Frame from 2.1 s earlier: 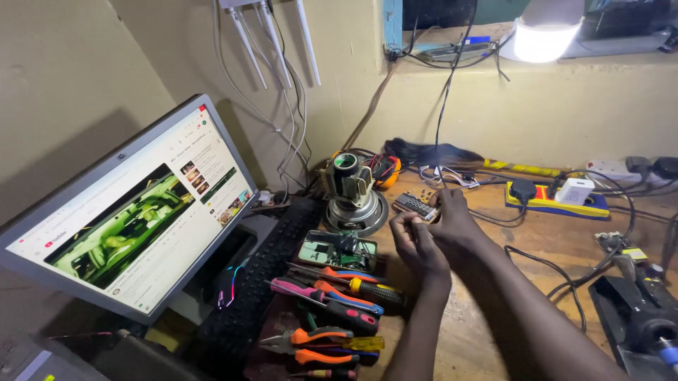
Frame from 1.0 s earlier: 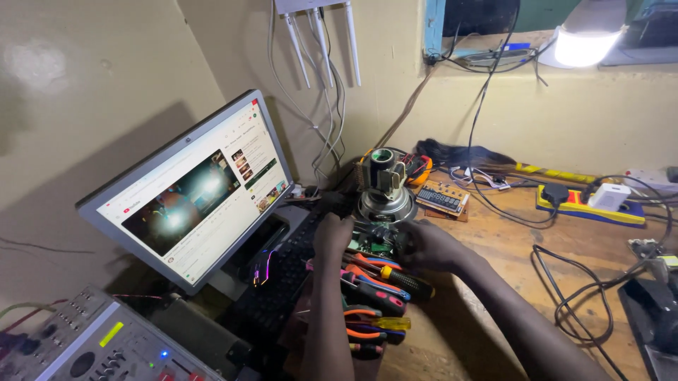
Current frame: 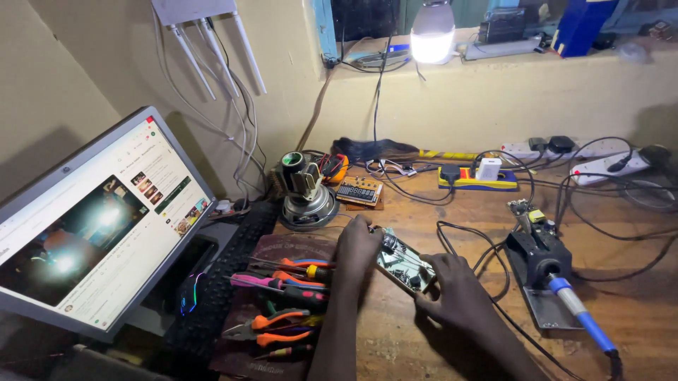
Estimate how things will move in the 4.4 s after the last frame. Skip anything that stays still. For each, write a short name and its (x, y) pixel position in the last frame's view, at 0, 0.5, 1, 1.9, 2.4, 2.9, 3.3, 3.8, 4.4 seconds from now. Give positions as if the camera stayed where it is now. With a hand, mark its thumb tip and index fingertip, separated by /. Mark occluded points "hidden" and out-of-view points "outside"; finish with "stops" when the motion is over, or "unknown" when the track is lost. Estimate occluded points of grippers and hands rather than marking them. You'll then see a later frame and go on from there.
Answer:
phone case holding green circuit boards: (404, 265) (387, 263) (395, 263) (416, 261) (417, 259) (425, 260) (433, 261) (427, 256) (427, 256)
black soldering iron power cord: (485, 265) (485, 265) (485, 265) (485, 265) (485, 265) (485, 265) (485, 265) (500, 272) (507, 271)
left hand: (382, 230)/(370, 223) (371, 218)/(377, 218) (376, 235)/(370, 232) (402, 259)/(395, 238) (396, 256)/(396, 231) (413, 249)/(405, 238) (419, 243)/(416, 231) (485, 259)/(480, 244) (487, 249)/(477, 237)
right hand: (416, 297)/(421, 257) (372, 245)/(376, 224) (393, 244)/(400, 225) (451, 191)/(451, 177) (421, 253)/(426, 230) (449, 247)/(443, 233) (508, 311)/(511, 289) (615, 309)/(619, 281) (527, 251)/(576, 241)

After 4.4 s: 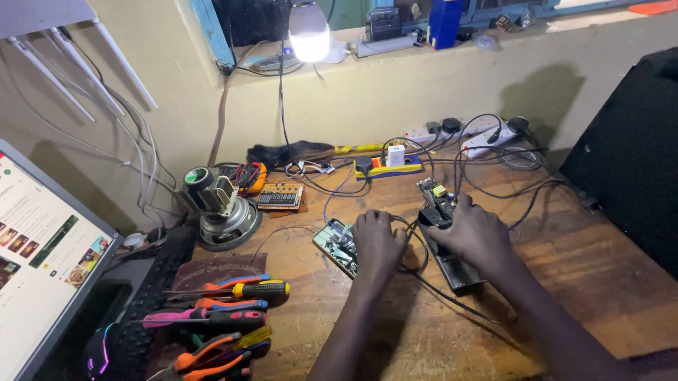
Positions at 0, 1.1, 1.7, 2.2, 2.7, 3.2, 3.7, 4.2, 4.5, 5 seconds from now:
blue soldering iron in black stand: (450, 241) (523, 219) (435, 227) (419, 238) (422, 235) (428, 234) (424, 231) (424, 231) (424, 231) (427, 239)
black soldering iron power cord: (415, 249) (488, 257) (533, 248) (533, 248) (500, 255) (571, 225) (528, 240) (530, 216) (525, 246) (477, 251)
left hand: (401, 231)/(391, 223) (448, 246)/(445, 237) (389, 206)/(381, 198) (398, 197)/(382, 194) (430, 238)/(415, 229) (436, 239)/(425, 231) (502, 215)/(505, 200) (516, 218)/(507, 205) (514, 250)/(512, 255) (409, 215)/(414, 205)
right hand: (430, 227)/(466, 210) (500, 203)/(536, 163) (413, 206)/(441, 187) (409, 209)/(427, 193) (505, 255)/(504, 257) (562, 202)/(572, 200) (551, 270)/(548, 266) (548, 225)/(558, 218) (552, 245)/(542, 245) (473, 229)/(469, 216)

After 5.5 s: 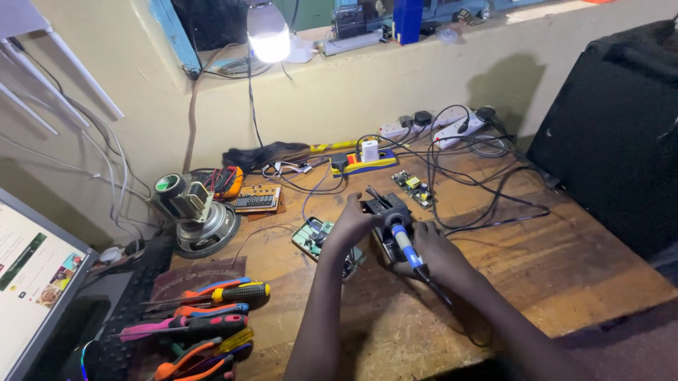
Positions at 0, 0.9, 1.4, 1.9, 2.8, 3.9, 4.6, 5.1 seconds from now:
blue soldering iron in black stand: (395, 225) (443, 259) (442, 262) (445, 253) stops
black soldering iron power cord: (466, 226) (505, 253) (554, 269) (500, 207) (501, 188) (545, 217) stops
left hand: (388, 226)/(360, 195) (429, 257)/(407, 211) (420, 257)/(401, 204) (437, 254)/(403, 207) (418, 205)/(406, 179) (420, 201)/(405, 170) (408, 194)/(406, 198) (417, 197)/(412, 196)
right hand: (381, 273)/(412, 230) (510, 238)/(518, 229) (540, 292)/(545, 282) (486, 218)/(492, 232) (459, 218)/(463, 218) (445, 191)/(439, 187) (434, 196)/(431, 191) (424, 199)/(416, 198)

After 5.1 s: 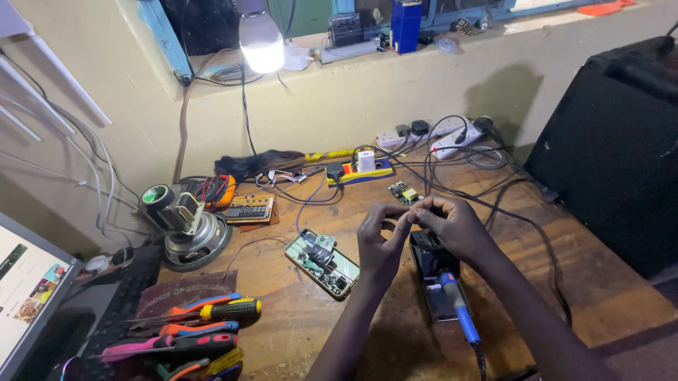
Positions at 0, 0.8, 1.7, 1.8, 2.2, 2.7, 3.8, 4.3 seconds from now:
small circuit board with yellow transformer: (406, 194) (406, 194) (406, 194) (406, 194) (406, 194) (406, 194) (396, 204) (397, 196)
left hand: (410, 212)/(405, 211) (415, 212)/(416, 219) (402, 233)/(393, 217) (418, 262)/(402, 216) (430, 280)/(415, 233) (424, 245)/(408, 214) (433, 289)/(407, 242) (438, 285)/(411, 229)
right hand: (417, 213)/(409, 212) (417, 227)/(414, 211) (479, 293)/(475, 292) (464, 303)/(462, 300) (461, 255)/(457, 244) (462, 255)/(447, 248) (402, 197)/(413, 204) (404, 197)/(404, 199)

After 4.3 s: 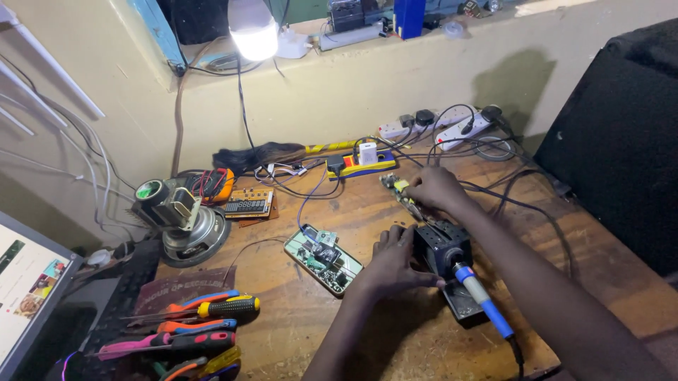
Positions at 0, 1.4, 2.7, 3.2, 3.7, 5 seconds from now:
small circuit board with yellow transformer: (402, 192) (379, 210) stops
pink-handled screwdriver: (126, 346) (126, 346) (74, 344) (101, 339) (132, 309) (71, 374)
bunch of yellow, black and red screwdrivers: (226, 307) (226, 307) (230, 290) (240, 273) (234, 281) (245, 325)
left hand: (444, 287)/(416, 226) (75, 361)/(77, 347) (92, 353)/(68, 348) (122, 347)/(113, 339) (143, 321)/(136, 307) (92, 354)/(86, 349)
right hand: (408, 192)/(409, 195) (153, 360)/(168, 310) (197, 341)/(207, 302) (201, 322)/(216, 283) (201, 327)/(205, 293) outside/(206, 359)

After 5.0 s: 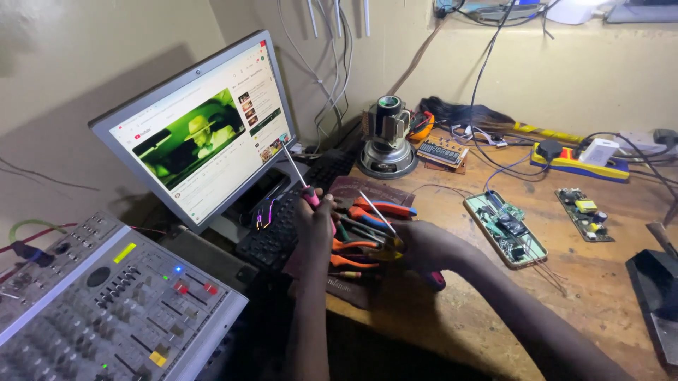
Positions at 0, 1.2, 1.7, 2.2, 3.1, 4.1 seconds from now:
pink-handled screwdriver: (314, 201) (660, 203) outside outside outside outside
bunch of yellow, black and red screwdrivers: (403, 246) outside outside outside outside outside
left hand: (330, 196)/(322, 192) outside outside outside outside outside
right hand: (390, 269)/(388, 246) outside outside outside outside outside

